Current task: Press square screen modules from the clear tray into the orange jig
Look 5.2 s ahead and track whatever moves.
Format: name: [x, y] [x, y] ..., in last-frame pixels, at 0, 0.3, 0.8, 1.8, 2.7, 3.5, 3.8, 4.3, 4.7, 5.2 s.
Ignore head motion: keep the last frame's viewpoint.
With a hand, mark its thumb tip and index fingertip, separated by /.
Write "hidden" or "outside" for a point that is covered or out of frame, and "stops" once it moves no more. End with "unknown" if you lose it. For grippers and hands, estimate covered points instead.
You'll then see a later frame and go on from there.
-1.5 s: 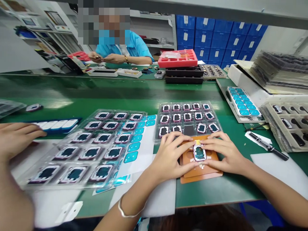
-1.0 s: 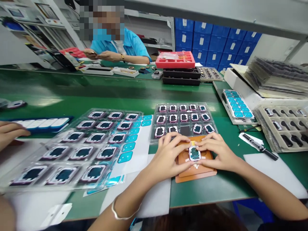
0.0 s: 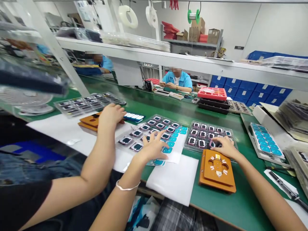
purple square watch frame: [202, 144] [202, 144] [202, 144] [202, 144] [203, 142] [226, 157] [227, 160] [226, 161] [219, 162] [218, 163]
blue square screen film: hidden hidden hidden hidden hidden [216, 162] [219, 168] [219, 167] [218, 164] [218, 164]
left hand: [165, 158]/[168, 151] [164, 155]/[167, 149] [166, 156]/[168, 148] [170, 159]/[171, 149] [170, 152]/[178, 149] [207, 165]/[216, 170] [208, 174]/[219, 171] [212, 176]/[219, 170] [213, 170]/[216, 157] [216, 173]/[222, 156]
right hand: [212, 148]/[210, 140] [212, 147]/[211, 146] [212, 147]/[210, 147] [200, 145]/[202, 147] [199, 146]/[200, 142] [227, 163]/[226, 159] [227, 166]/[226, 161] [226, 168]/[224, 161] [221, 169]/[218, 162] [218, 172]/[217, 159]

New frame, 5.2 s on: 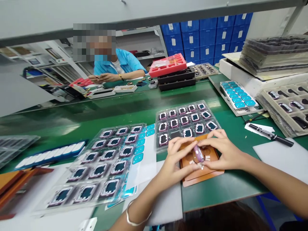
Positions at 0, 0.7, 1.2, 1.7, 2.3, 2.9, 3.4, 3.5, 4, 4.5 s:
purple square watch frame: [198, 155] [202, 150] [202, 150] [202, 150] [201, 149] [201, 149] [202, 149] [205, 144] [209, 137] [197, 133]
blue square screen film: [200, 153] [201, 151] [200, 151] [200, 151] [199, 150] [199, 150] [200, 150] [205, 144] [209, 137] [196, 133]
blue square screen film: [138, 158] hidden hidden hidden [140, 157] [140, 159] [138, 152] [143, 147] [200, 157] [189, 164]
left hand: [200, 166]/[200, 143] [138, 167]/[139, 158] [139, 163]/[139, 156] [136, 162]/[143, 153] [133, 166]/[142, 155] [132, 164]/[137, 159] [139, 150]/[140, 152] [145, 146]/[147, 147] [190, 158]/[199, 156] [195, 166]/[201, 158]
right hand: [203, 161]/[197, 148] [203, 158]/[199, 141] [203, 157]/[199, 142] [203, 157]/[199, 143] [203, 157]/[198, 142] [202, 158]/[199, 143] [203, 158]/[199, 141] [205, 155]/[202, 136] [211, 147]/[207, 130] [197, 142]/[195, 125]

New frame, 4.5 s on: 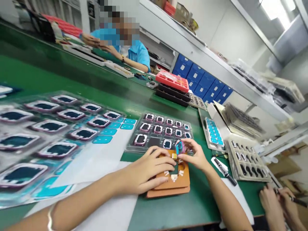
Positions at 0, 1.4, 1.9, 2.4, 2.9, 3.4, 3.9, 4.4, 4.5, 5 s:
purple square watch frame: [180, 148] [156, 142] stops
purple square watch frame: [141, 139] [157, 131] [182, 159] [182, 160] [175, 166] [176, 165] [179, 170] [173, 171] stops
blue square screen film: [179, 148] [156, 142] stops
blue square screen film: [174, 169] [174, 169] [175, 169] [175, 170] [175, 166] [176, 166] [179, 170] [174, 172] [174, 171] [179, 175]
left hand: [168, 178]/[176, 172] [168, 189]/[177, 174] [167, 188]/[176, 172] [168, 188]/[177, 171] [175, 175]/[175, 154] [175, 173]/[177, 157] [176, 174]/[173, 173] [175, 183]/[174, 179] [175, 181]/[175, 178] [178, 181]/[170, 188]
right hand: [178, 156]/[181, 141] [156, 137]/[152, 126] [185, 167]/[185, 165] [185, 167]/[183, 160] [178, 174]/[176, 166] [176, 174]/[177, 164] [175, 179]/[181, 161] [172, 188]/[177, 164] [177, 185]/[179, 168] [179, 179]/[181, 175]

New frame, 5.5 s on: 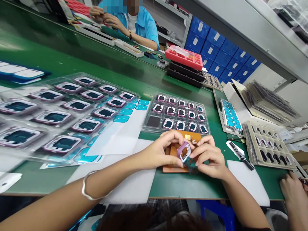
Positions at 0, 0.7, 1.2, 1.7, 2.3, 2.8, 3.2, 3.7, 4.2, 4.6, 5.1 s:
purple square watch frame: [184, 151] [184, 156] [181, 152] [178, 139] [178, 137] [181, 141] [186, 151] [197, 149] [196, 142] [196, 142] [188, 147]
blue square screen film: [191, 164] [191, 167] [195, 158] [196, 148] [189, 145] [187, 151] [187, 151] [186, 150] [189, 149] stops
left hand: [185, 166]/[183, 147] [185, 169]/[193, 151] [183, 164]/[190, 145] [184, 148]/[185, 131] [183, 145]/[183, 129] [184, 149]/[186, 133] [189, 165]/[190, 140] [188, 159]/[191, 145] [185, 160]/[189, 153] [182, 143]/[185, 143] [186, 153]/[185, 138]
right hand: [194, 162]/[196, 167] [194, 163]/[193, 166] [202, 154]/[196, 159] [199, 149]/[196, 151] [194, 150]/[187, 148] [190, 155]/[184, 151] [193, 168]/[189, 158] [201, 144]/[198, 142] [199, 147]/[198, 144] [197, 148]/[196, 143] [193, 152]/[189, 148]

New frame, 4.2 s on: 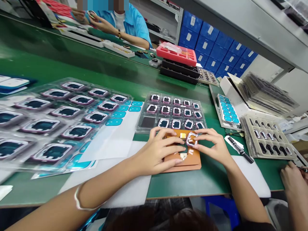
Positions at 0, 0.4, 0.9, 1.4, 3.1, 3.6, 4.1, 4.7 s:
purple square watch frame: [192, 139] [191, 139] [184, 145] [183, 145] [147, 124] stops
blue square screen film: [184, 147] [182, 147] [184, 146] [183, 146] [147, 124] stops
blue square screen film: [114, 122] [114, 122] [114, 122] [114, 122] hidden hidden hidden [110, 127]
left hand: [181, 159]/[185, 151] [176, 142]/[180, 142] [181, 151]/[181, 137] [181, 152]/[183, 137] [179, 152]/[185, 149] unknown
right hand: [194, 144]/[194, 142] [193, 146]/[191, 141] [189, 150]/[185, 146] [187, 152]/[183, 146] [151, 124]/[149, 117] [121, 135]/[123, 125] [120, 127]/[126, 124] [112, 134]/[112, 124]

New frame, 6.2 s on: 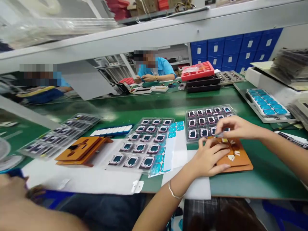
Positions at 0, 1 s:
blue square screen film: [219, 134] [227, 148]
left hand: [231, 167]/[230, 151] [220, 153]/[221, 149]
right hand: [217, 136]/[217, 135] [235, 147]/[229, 151]

